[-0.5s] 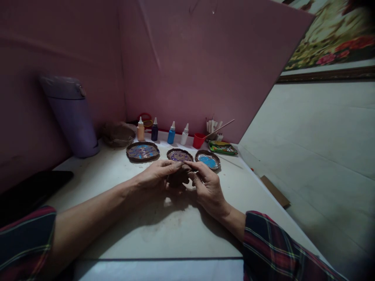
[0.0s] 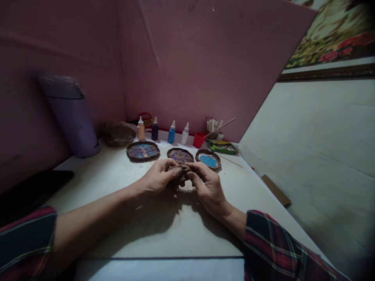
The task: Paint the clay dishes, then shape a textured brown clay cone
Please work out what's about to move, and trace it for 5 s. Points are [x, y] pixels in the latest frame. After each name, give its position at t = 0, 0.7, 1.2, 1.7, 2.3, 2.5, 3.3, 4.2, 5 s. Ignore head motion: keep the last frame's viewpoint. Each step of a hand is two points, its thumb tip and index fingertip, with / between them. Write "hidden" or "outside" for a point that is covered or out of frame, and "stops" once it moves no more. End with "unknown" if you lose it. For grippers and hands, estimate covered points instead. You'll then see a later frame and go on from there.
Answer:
left hand: [188, 168]/[181, 171] [188, 175]/[182, 170] [185, 169]/[181, 167] [180, 161]/[185, 165] [185, 169]/[184, 164] [186, 170]/[185, 166] [184, 165]/[188, 167] [182, 159]/[186, 164] [188, 180]/[185, 168]
right hand: [188, 173]/[184, 166] [189, 171]/[185, 165] [189, 174]/[182, 161] [184, 188]/[171, 171] [193, 170]/[189, 166] [190, 173]/[187, 168] [186, 173]/[181, 167] [184, 174]/[177, 167] unknown

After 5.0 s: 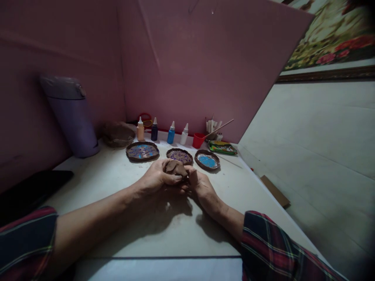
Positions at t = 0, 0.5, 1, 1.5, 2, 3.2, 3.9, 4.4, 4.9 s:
lump of brown clay: [175, 170] [174, 169] [178, 171] [178, 174] [178, 173] [183, 173] [183, 171] [179, 173] [182, 172]
left hand: [187, 180]/[184, 168] [186, 170]/[182, 167] [188, 176]/[186, 167] [186, 168]/[185, 168] [185, 169]/[185, 166] [181, 160]/[187, 160] [186, 162]/[189, 161] [193, 182]/[187, 164] [189, 172]/[185, 160]

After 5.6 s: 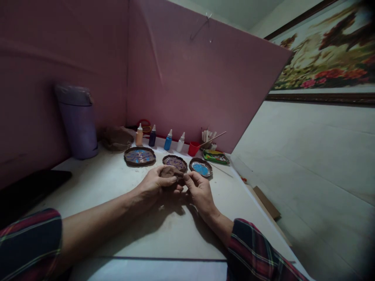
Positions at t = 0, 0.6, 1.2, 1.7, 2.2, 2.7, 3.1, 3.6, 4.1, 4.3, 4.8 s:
lump of brown clay: [172, 176] [173, 180] [174, 182] [172, 179] [178, 181] [178, 181] [177, 179] [175, 178] [175, 180] [176, 183] [175, 185]
left hand: [180, 178]/[178, 172] [182, 175]/[180, 175] [181, 172]/[181, 177] [181, 178]/[181, 173] [180, 170]/[182, 175] [183, 183]/[181, 181] [188, 186]/[185, 184] [186, 188]/[184, 181] [186, 178]/[183, 182] [184, 175]/[181, 183] [180, 175]/[175, 181]

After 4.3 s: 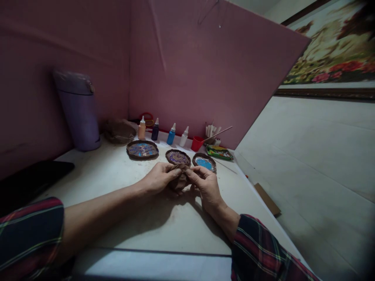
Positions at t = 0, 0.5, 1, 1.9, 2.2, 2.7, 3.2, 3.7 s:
left hand: [189, 170]/[185, 177] [184, 169]/[179, 175] [181, 165]/[185, 172] [179, 160]/[187, 172] [181, 169]/[186, 173] [182, 168]/[185, 169] [182, 166]/[184, 172] [185, 168]/[182, 174]
right hand: [187, 170]/[188, 173] [187, 171]/[188, 174] [188, 171]/[188, 172] [193, 167]/[193, 166] stops

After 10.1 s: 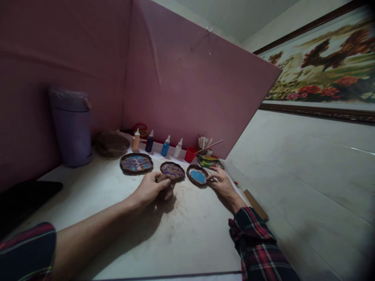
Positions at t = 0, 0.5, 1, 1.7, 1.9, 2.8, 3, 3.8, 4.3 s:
right hand: [207, 181]/[207, 180] [212, 175]/[210, 181] [211, 175]/[208, 181] [211, 175]/[209, 182] [211, 175]/[209, 182] [200, 169]/[195, 171] [191, 170]/[189, 172] [189, 172]/[190, 174] [197, 169]/[196, 172]

